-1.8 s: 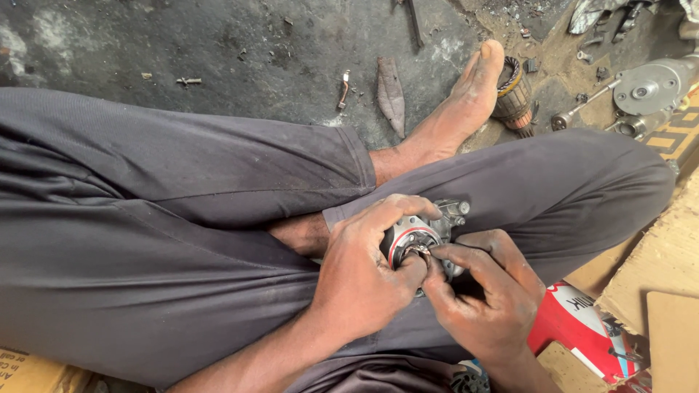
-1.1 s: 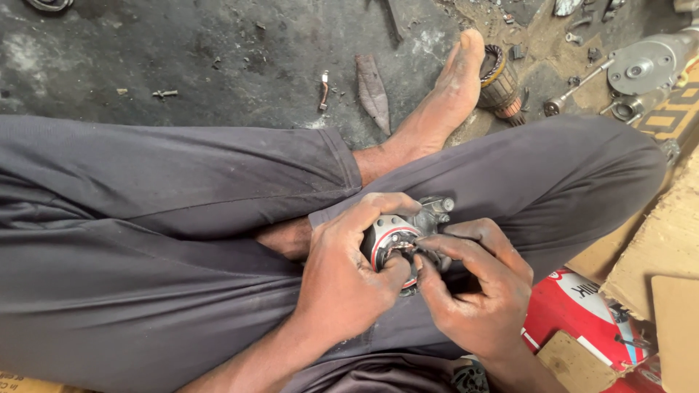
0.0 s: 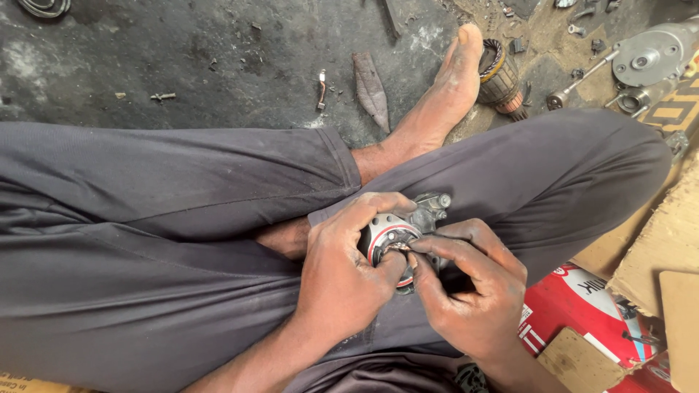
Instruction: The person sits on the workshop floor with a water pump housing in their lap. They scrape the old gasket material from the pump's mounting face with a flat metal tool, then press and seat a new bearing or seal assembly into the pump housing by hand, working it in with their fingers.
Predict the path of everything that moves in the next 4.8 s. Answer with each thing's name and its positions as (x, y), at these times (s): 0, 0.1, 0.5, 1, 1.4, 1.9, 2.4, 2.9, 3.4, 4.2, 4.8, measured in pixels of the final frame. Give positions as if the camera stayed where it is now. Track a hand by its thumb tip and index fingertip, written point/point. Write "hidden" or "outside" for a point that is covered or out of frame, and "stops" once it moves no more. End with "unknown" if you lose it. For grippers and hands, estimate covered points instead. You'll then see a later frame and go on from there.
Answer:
metal pump housing with red ring: (400, 238) (395, 235) (421, 228) (429, 230) (430, 228) (428, 250) (450, 248) (444, 241) (481, 229) (503, 207) (529, 198)
left hand: (393, 248)/(403, 204) (392, 245)/(401, 202) (417, 244)/(427, 201) (427, 246)/(434, 203) (423, 245)/(435, 198) (423, 268)/(434, 219) (440, 262)/(453, 216) (439, 259)/(450, 244) (468, 245)/(476, 231) (493, 232)/(499, 217) (517, 225)/(523, 208)
right hand: (416, 258)/(419, 240) (414, 254)/(418, 236) (434, 247)/(442, 233) (445, 250)/(450, 234) (444, 247)/(451, 236) (444, 271)/(457, 245) (457, 268)/(476, 248) (450, 265)/(473, 239) (480, 249)/(502, 227) (502, 232)/(517, 219) (531, 216)/(557, 201)

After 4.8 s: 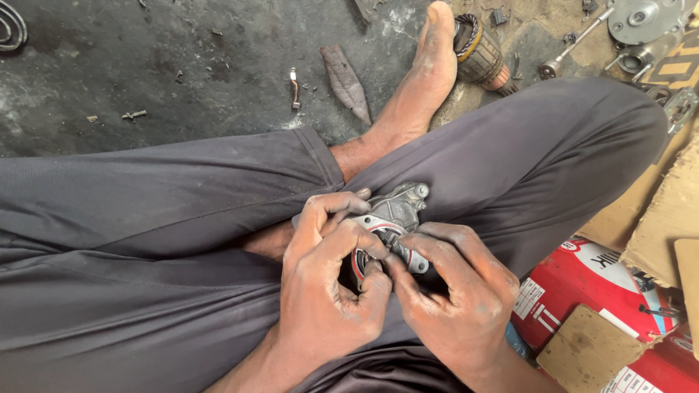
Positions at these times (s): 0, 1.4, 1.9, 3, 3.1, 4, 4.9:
metal pump housing with red ring: (384, 234) (479, 207) (460, 243) (430, 275) (426, 278) (437, 275) (435, 277)
left hand: (370, 267)/(373, 248) (465, 235)/(473, 217) (445, 271)/(453, 254) (404, 307)/(422, 256) (402, 311)/(417, 259) (411, 313)/(426, 275) (417, 321)/(434, 272)
right hand: (394, 252)/(411, 237) (486, 228)/(502, 215) (471, 261)/(483, 253) (455, 286)/(460, 272) (453, 290)/(456, 276) (460, 285)/(472, 259) (461, 276)/(470, 250)

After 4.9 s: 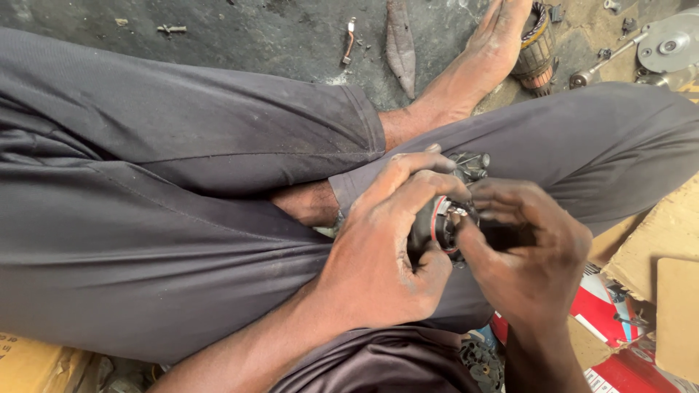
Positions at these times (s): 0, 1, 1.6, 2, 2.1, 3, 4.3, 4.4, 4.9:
metal pump housing with red ring: (446, 209) (449, 211) (449, 209) (450, 208) (451, 206) (452, 188) (446, 196) (445, 196) (452, 195)
flat gray tapered scraping strip: (400, 45) (400, 45) (400, 45) (400, 45) (400, 45) hidden (367, 62) (368, 64) (429, 179)
left hand: (425, 246)/(455, 192) (437, 260)/(473, 171) (453, 245)/(467, 200) (455, 225)/(458, 204) (452, 221)/(455, 201) (458, 215)/(459, 191) (442, 195)/(441, 181) (440, 193)/(438, 179) (439, 186)/(447, 170)
right hand: (467, 217)/(482, 190) (460, 228)/(470, 214) (485, 224)/(471, 220) (480, 217)/(473, 211) (484, 221)/(477, 212) (467, 215)/(486, 188) (378, 71)/(389, 27) (383, 68)/(387, 47) (477, 211)/(501, 181)

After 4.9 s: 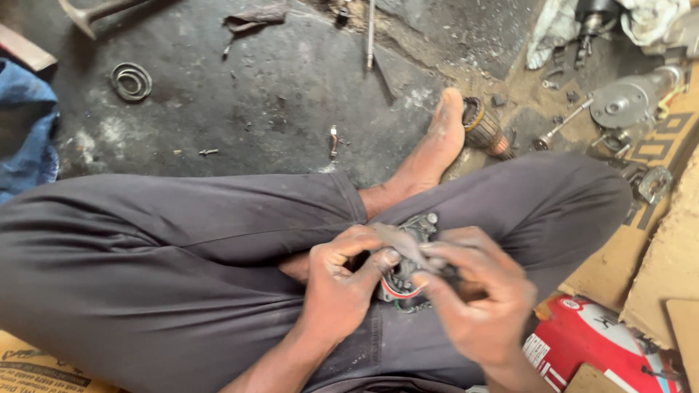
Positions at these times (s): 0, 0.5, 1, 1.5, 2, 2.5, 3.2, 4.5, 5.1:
flat gray tapered scraping strip: (408, 248) (431, 247) (412, 234) (414, 227) (410, 235) (410, 235) (416, 240) (409, 240) (414, 247)
right hand: (418, 277)/(432, 251) (435, 256)/(439, 221) (421, 247)/(425, 233) (416, 253)/(416, 241) (417, 264)/(416, 250) (418, 261)/(412, 244) (417, 260)/(412, 245) (410, 269)/(407, 247) (416, 275)/(414, 250)

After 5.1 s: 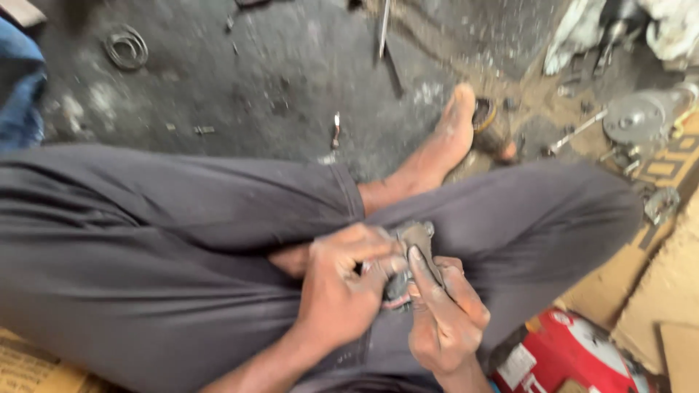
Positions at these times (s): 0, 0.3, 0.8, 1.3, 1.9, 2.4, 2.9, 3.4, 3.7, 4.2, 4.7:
metal pump housing with red ring: (398, 270) (398, 268) (399, 270) (400, 265) (400, 268) (402, 265) (400, 259) (401, 260) (405, 258) (399, 248) (399, 243)
flat gray tapered scraping strip: (418, 247) (416, 243) (424, 249) (426, 253) (425, 254) (430, 252) (426, 238) (429, 250) (431, 252) (481, 246) (429, 257)
left hand: (390, 262)/(395, 253) (391, 262)/(395, 250) (396, 263)/(399, 252) (397, 272)/(402, 259) (393, 271)/(399, 260) (400, 270)/(402, 261) (396, 267)/(404, 258) (399, 264)/(407, 253) (403, 268)/(407, 261) (403, 268)/(410, 263) (398, 258)/(403, 247)
right hand: (416, 278)/(417, 251) (416, 274)/(410, 249) (425, 282)/(426, 251) (419, 287)/(421, 261) (416, 286)/(419, 256) (416, 282)/(414, 253) (422, 282)/(425, 252) (429, 287)/(427, 258) (431, 286)/(422, 259) (475, 286)/(478, 250) (415, 283)/(424, 264)

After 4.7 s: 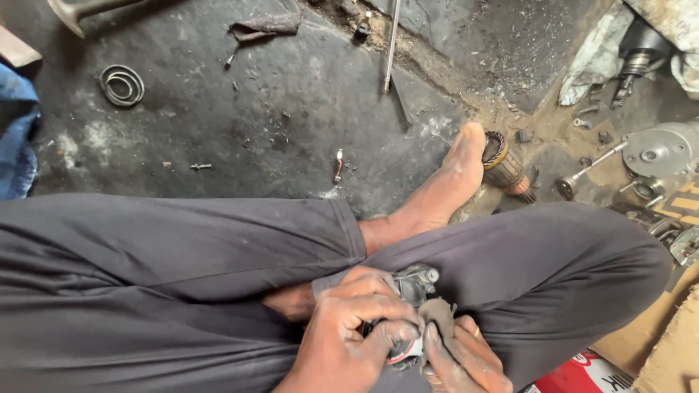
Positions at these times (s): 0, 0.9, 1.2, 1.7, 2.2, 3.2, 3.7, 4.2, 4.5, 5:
metal pump housing with red ring: (404, 313) (410, 328) (412, 326) (412, 324) (410, 324) (410, 323) (408, 333) (407, 340) stops
flat gray tapered scraping strip: (438, 320) (441, 313) (444, 315) (439, 306) (471, 309) (516, 319) (461, 329) (463, 333) (485, 351) (475, 328)
left hand: (402, 331)/(408, 319) (407, 333)/(413, 324) (407, 337)/(414, 330) (406, 333)/(415, 322) (406, 339)/(417, 323) (414, 332)/(421, 325) (410, 336)/(426, 322) (417, 337)/(424, 323) (416, 338)/(421, 322) (417, 339)/(425, 330)
right hand: (422, 347)/(432, 329) (440, 348)/(435, 320) (447, 341)/(436, 319) (450, 340)/(441, 314) (460, 341)/(458, 308) (556, 388)/(490, 281) outside/(440, 315) outside/(492, 381) (511, 377)/(468, 338) (465, 354)/(484, 312)

